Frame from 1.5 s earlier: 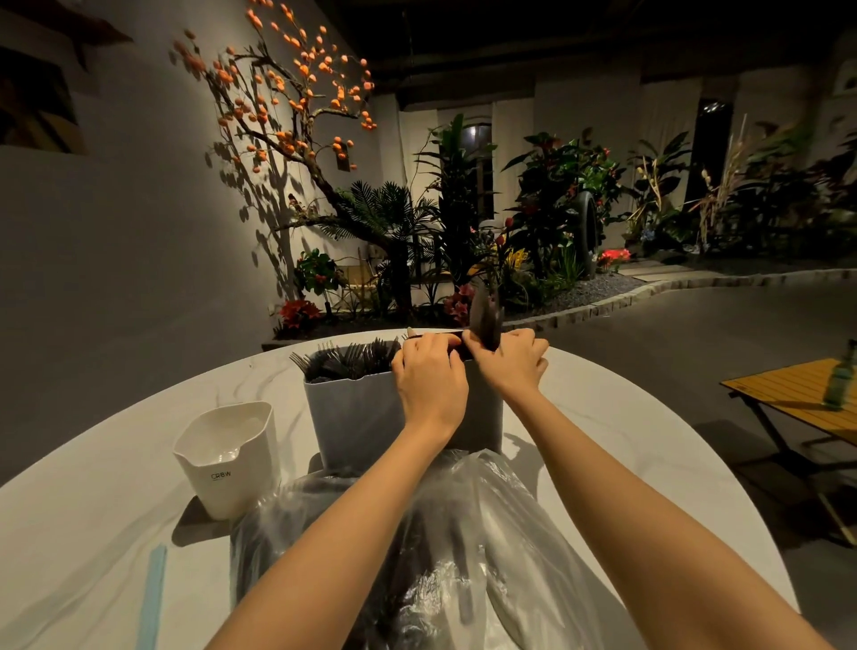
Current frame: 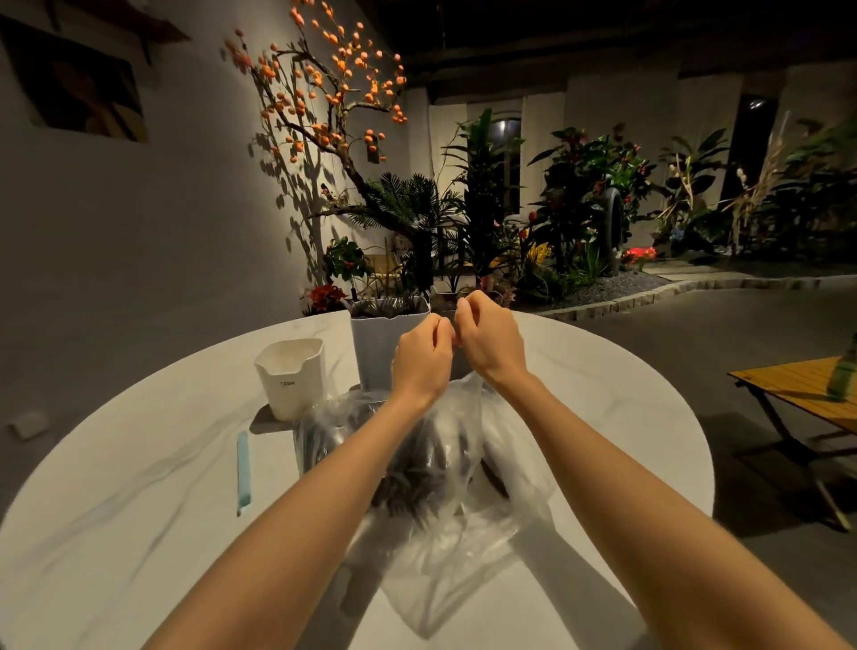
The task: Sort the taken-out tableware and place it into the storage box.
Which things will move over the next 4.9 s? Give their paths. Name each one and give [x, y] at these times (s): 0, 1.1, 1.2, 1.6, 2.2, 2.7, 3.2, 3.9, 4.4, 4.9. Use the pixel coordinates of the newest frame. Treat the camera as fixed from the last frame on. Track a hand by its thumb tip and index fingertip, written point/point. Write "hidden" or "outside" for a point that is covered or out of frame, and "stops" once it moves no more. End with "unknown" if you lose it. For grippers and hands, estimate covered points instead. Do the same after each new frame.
clear plastic bag of cutlery: [431, 489] [434, 460] [434, 459] [428, 460] [437, 463] [434, 467] [434, 456] [438, 461] [443, 466] [441, 469]
left hand: [443, 320]/[453, 347] [397, 396]/[405, 418] [393, 395]/[403, 410] [373, 399]/[375, 407] [405, 409]/[394, 402] [451, 456]/[450, 423] [385, 446]/[426, 442] [441, 457]/[434, 388] [462, 507]/[443, 403] [468, 479]/[456, 412]
right hand: [461, 297]/[459, 321] [496, 423]/[483, 415] [485, 435]/[474, 433] [442, 423]/[455, 437] [451, 429]/[459, 419] [459, 416]/[460, 428] [465, 427]/[458, 425] [466, 446]/[452, 410] [439, 448]/[469, 443] [477, 442]/[474, 442]

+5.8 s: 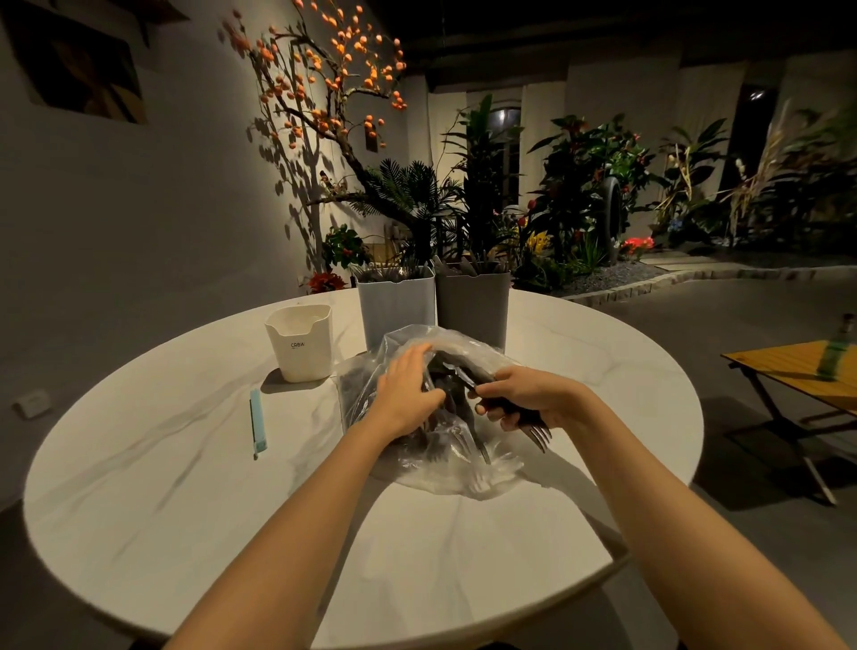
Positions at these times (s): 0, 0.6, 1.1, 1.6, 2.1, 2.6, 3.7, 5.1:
small bunch of black forks and knives: [498, 401] [493, 396] [487, 396] [495, 385] [487, 385] [482, 382] [489, 380] [466, 356]
left hand: [445, 387]/[432, 342] [419, 347]/[418, 332] [413, 362]/[412, 343] [399, 341]/[415, 347] [429, 338]/[431, 343] [432, 340]/[441, 347] [456, 356]/[443, 381] [430, 354]/[438, 367]
right hand: [475, 391]/[475, 402] [470, 393]/[480, 410] [475, 397]/[478, 419] [480, 386]/[486, 399] [470, 373]/[449, 391] [461, 369]/[439, 391] [473, 374]/[465, 394] [487, 347]/[467, 374]

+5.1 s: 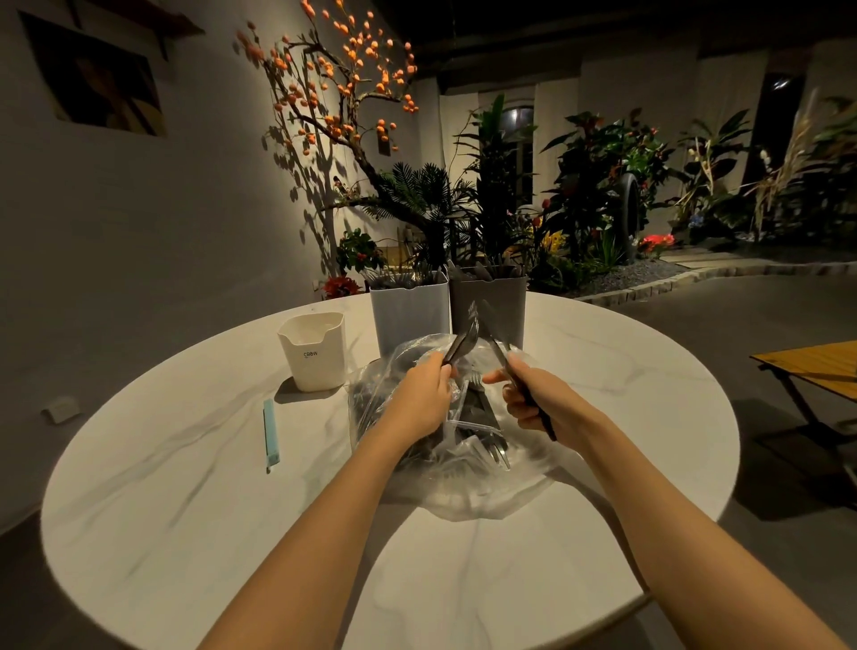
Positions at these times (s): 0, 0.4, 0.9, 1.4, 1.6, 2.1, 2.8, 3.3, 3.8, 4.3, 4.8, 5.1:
small bunch of black forks and knives: [482, 365] [471, 349] [462, 332] [447, 335] [437, 340] [421, 350] [449, 327] [451, 322] [448, 316] [448, 311] [431, 304] [432, 302]
small clear plastic spoons: hidden hidden [491, 335] [486, 332] [484, 331] [479, 328] [490, 297] [487, 293] [480, 288] [474, 306] [487, 302] [489, 297]
left hand: [445, 363]/[453, 376] [449, 343]/[467, 353] [457, 327]/[469, 336] [445, 323]/[451, 336] [426, 326]/[433, 337] [404, 332]/[415, 335] [425, 293]/[457, 337] [464, 311]/[469, 335] [460, 287]/[463, 307] [454, 276]/[456, 291] [438, 279]/[441, 285] [445, 272]/[444, 293]
right hand: [504, 355]/[483, 383] [500, 353]/[478, 378] [482, 334]/[470, 362] [457, 330]/[458, 368] [448, 351]/[446, 367] [472, 335]/[456, 355] [469, 306]/[465, 317] [462, 308]/[464, 325] [466, 298]/[460, 318] [460, 324]/[451, 346] [473, 318]/[465, 341] [473, 312]/[461, 334]

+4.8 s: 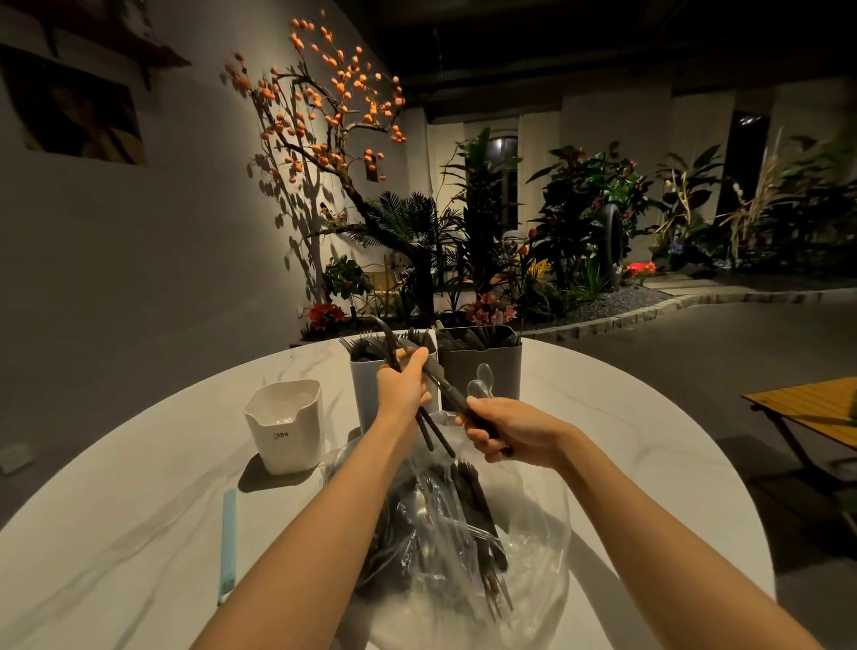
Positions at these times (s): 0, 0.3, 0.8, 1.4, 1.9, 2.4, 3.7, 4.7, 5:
small bunch of black forks and knives: [418, 382] [420, 380] [390, 330] [432, 351] [435, 352] [437, 376] [397, 396] [427, 327] [422, 323]
small clear plastic spoons: [481, 382] [483, 375] [505, 362] [498, 363] [496, 368] [481, 345] [454, 320] [475, 301] [472, 288]
left hand: [426, 352]/[429, 360] [434, 346]/[433, 372] [405, 294]/[406, 318] [460, 325]/[454, 330] [456, 334]/[460, 331] [444, 327]/[458, 347] [409, 338]/[430, 368] [368, 335]/[386, 359] [350, 347]/[367, 348]
right hand: [465, 399]/[457, 427] [466, 391]/[452, 416] [491, 375]/[470, 397] [484, 378]/[466, 399] [483, 386]/[465, 403] [468, 344]/[449, 366] [414, 329]/[416, 348] [441, 310]/[433, 315] [445, 289]/[444, 291]

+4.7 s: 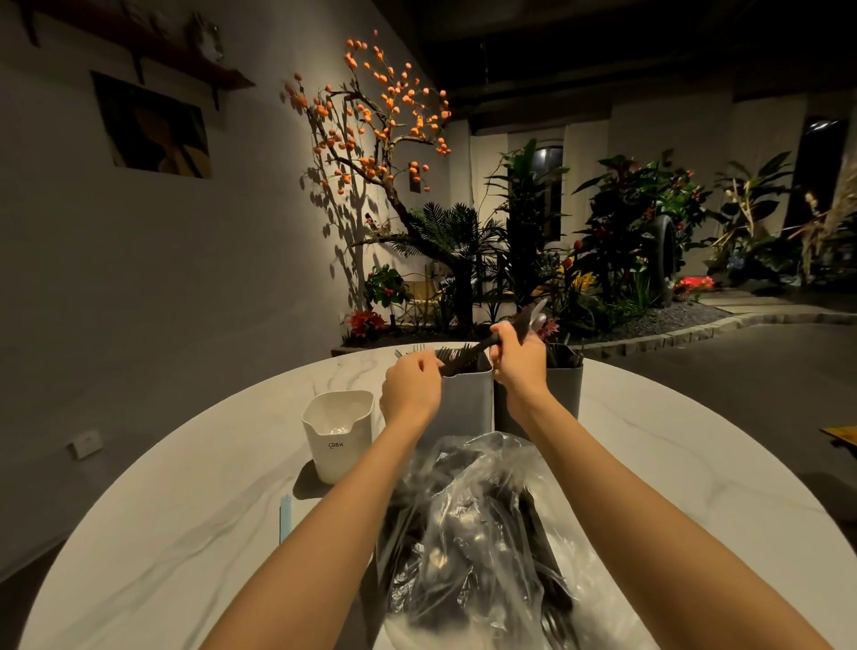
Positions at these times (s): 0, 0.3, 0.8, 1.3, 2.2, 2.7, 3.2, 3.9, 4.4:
small bunch of black forks and knives: [485, 343] [480, 340] [444, 361] [451, 358] hidden hidden hidden hidden hidden
small clear plastic spoons: [536, 319] [533, 305] [444, 335] [466, 334] [427, 362] [395, 382] [335, 381] hidden hidden
left hand: [425, 349]/[441, 374] [406, 360]/[422, 361] [411, 360]/[420, 356] [429, 350]/[445, 329] [406, 352]/[423, 362] [378, 360]/[393, 362] [327, 363]/[327, 368] [348, 381]/[349, 388] [421, 384]/[429, 414]
right hand: [499, 327]/[491, 332] [505, 305]/[502, 307] [447, 355]/[453, 366] [441, 357]/[458, 340] [439, 353]/[426, 370] [410, 383]/[397, 400] [390, 385]/[376, 402] [390, 390]/[376, 401] [442, 374]/[435, 402]

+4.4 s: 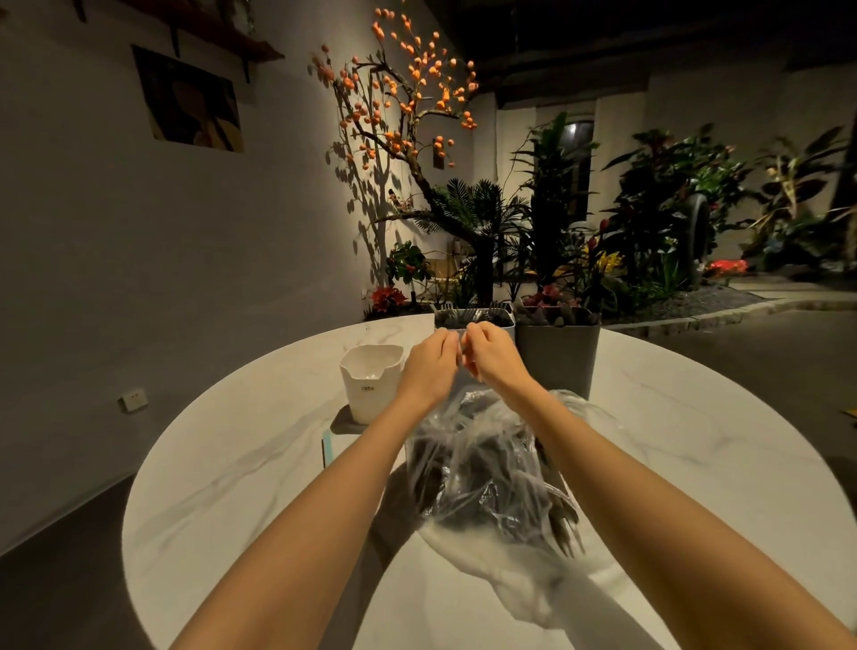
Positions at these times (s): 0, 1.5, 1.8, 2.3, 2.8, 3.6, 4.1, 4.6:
clear plastic bag of cutlery: [493, 489] [505, 477] [514, 487] [521, 495] [515, 492] [518, 500] [514, 492] [513, 479]
large bunch of black plastic cutlery: hidden hidden [569, 491] [567, 491] [558, 487] [576, 472] [576, 486] [576, 485]
left hand: [450, 333]/[458, 359] [464, 469]/[481, 418] [476, 461]/[510, 443] [548, 526]/[538, 438] [521, 482]/[521, 446] [577, 538]/[541, 501] [512, 463]/[507, 427] [500, 459]/[487, 405]
right hand: [469, 327]/[462, 350] [539, 482]/[546, 472] [533, 467]/[556, 481] [547, 473]/[548, 464] [555, 469]/[563, 482] [550, 463]/[558, 481] [562, 491]/[558, 504] [565, 489]/[565, 499]

